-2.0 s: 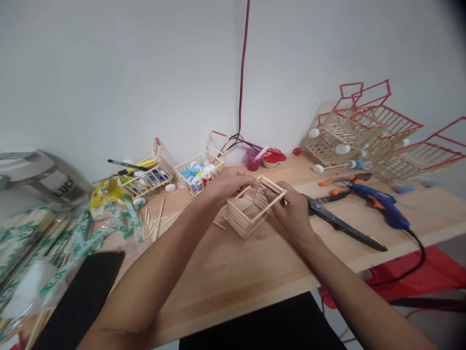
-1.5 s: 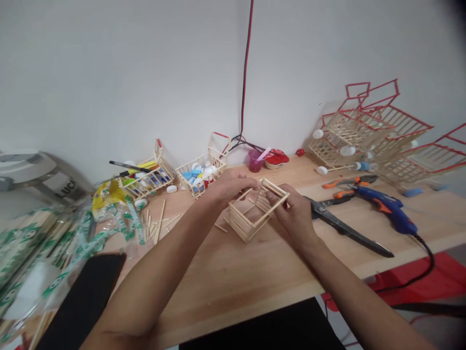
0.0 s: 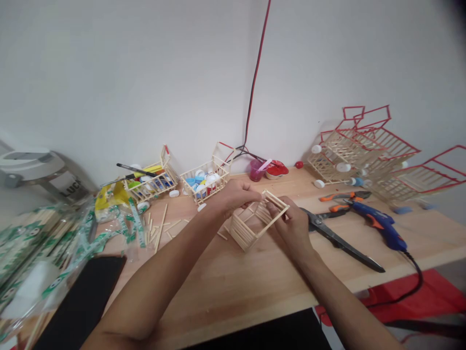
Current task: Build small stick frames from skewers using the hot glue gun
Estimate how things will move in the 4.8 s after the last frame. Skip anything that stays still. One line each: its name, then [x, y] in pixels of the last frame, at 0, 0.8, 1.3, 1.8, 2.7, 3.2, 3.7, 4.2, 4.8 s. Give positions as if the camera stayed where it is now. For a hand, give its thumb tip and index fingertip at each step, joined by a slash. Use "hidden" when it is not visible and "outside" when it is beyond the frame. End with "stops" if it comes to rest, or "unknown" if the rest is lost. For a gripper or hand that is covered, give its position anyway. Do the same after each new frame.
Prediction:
right hand: [270, 205]/[266, 207] [269, 205]/[265, 206] [270, 206]/[265, 204] [268, 207]/[266, 195] [266, 210]/[263, 208] [265, 210]/[263, 208] [266, 212]/[264, 209] [265, 211]/[263, 208] [264, 212]/[262, 204]

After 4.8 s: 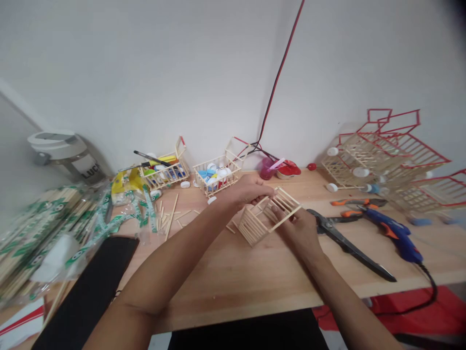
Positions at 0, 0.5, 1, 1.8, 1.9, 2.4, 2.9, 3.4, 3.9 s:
left hand: [276, 195]/[263, 197] [276, 194]/[263, 195] [278, 195]/[265, 196] [276, 194]/[264, 197] [275, 195]/[265, 197] [276, 194]/[271, 200] stops
right hand: [275, 209]/[273, 201] [275, 211]/[276, 203] [278, 209]/[284, 190] [275, 203]/[272, 193] [276, 201]/[272, 194] [276, 201]/[273, 204] stops

